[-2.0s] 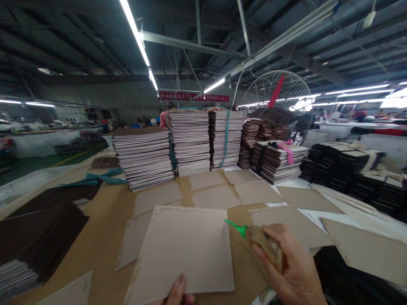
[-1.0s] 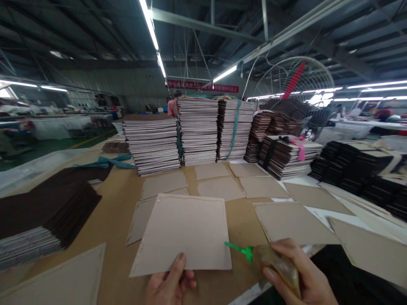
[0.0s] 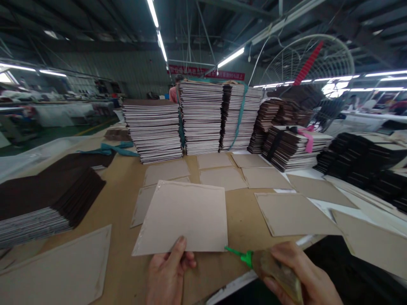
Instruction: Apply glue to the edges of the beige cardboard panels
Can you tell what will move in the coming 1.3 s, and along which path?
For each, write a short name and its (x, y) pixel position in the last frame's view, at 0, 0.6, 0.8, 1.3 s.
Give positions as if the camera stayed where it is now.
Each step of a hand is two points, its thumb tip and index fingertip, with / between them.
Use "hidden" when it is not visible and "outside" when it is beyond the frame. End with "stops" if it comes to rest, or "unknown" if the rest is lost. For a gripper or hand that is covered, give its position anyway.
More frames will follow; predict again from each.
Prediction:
glue bottle with green nozzle: (273, 270) (278, 254) (274, 263) (275, 246)
right hand: (270, 274)/(273, 257) (274, 260)/(275, 244) (269, 265)/(271, 250) (271, 249)/(271, 235)

